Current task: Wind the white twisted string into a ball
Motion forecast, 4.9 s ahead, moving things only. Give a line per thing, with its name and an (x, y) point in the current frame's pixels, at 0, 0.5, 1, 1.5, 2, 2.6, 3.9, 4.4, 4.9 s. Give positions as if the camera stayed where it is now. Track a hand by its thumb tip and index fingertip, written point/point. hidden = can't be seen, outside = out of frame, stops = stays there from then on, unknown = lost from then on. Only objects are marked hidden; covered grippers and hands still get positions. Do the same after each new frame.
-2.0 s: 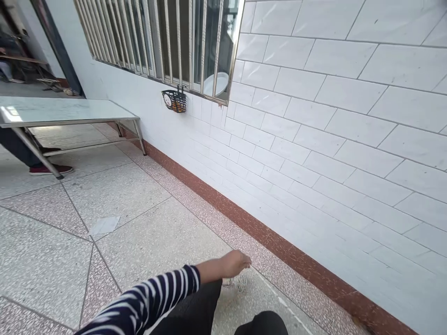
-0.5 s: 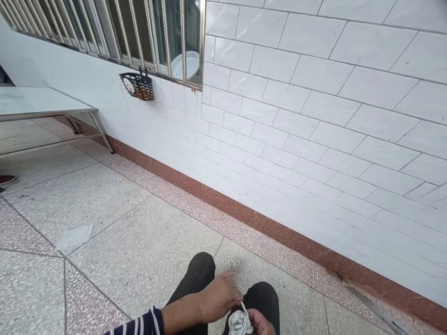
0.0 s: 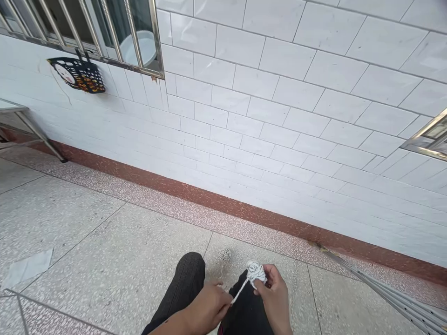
ball of white twisted string: (256, 273) (232, 319) (257, 315) (277, 320) (305, 303) (317, 302) (440, 312) (286, 242) (278, 215)
left hand: (230, 305)/(225, 316) (231, 294)/(229, 305) (226, 286)/(224, 295) (222, 293)/(231, 296) (221, 256)/(225, 256) (237, 263)/(243, 263) (190, 206)/(191, 211) (225, 221)/(228, 217) (237, 251)/(238, 259)
right hand: (257, 278)/(256, 274) (227, 327)/(232, 317) (262, 325)/(254, 298) unknown

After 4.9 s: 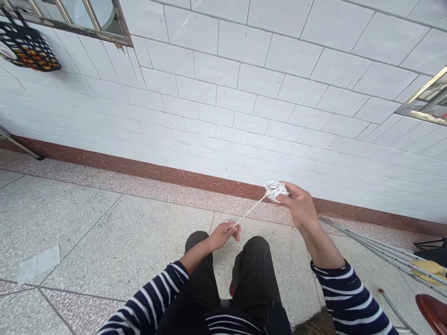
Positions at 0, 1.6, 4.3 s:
ball of white twisted string: (275, 190) (395, 217) (266, 221)
left hand: (239, 226)/(240, 233) (182, 42)/(193, 45) (229, 183)/(229, 190)
right hand: (281, 182)/(276, 181) (385, 222)/(380, 214) (268, 226)/(264, 212)

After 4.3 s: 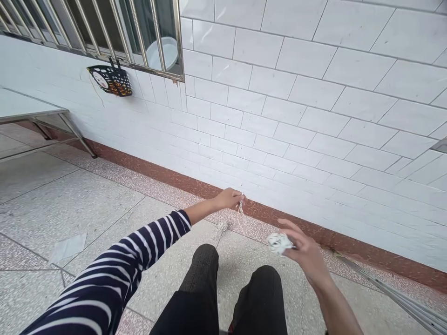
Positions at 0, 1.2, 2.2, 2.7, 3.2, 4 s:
ball of white twisted string: (280, 243) (298, 256) (297, 216) (383, 230) (274, 217) (257, 250)
right hand: (282, 248)/(279, 232) (296, 261)/(292, 245) (295, 221)/(299, 217) (368, 234)/(381, 231) (273, 218)/(276, 210) (257, 257)/(258, 245)

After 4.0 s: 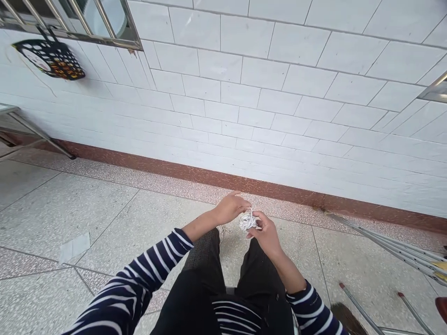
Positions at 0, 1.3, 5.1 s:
ball of white twisted string: (248, 221) (243, 261) (258, 245)
left hand: (249, 206)/(249, 213) (240, 253)/(236, 262) (239, 233)/(240, 232)
right hand: (248, 227)/(249, 216) (249, 263)/(248, 254) (254, 250)/(252, 236)

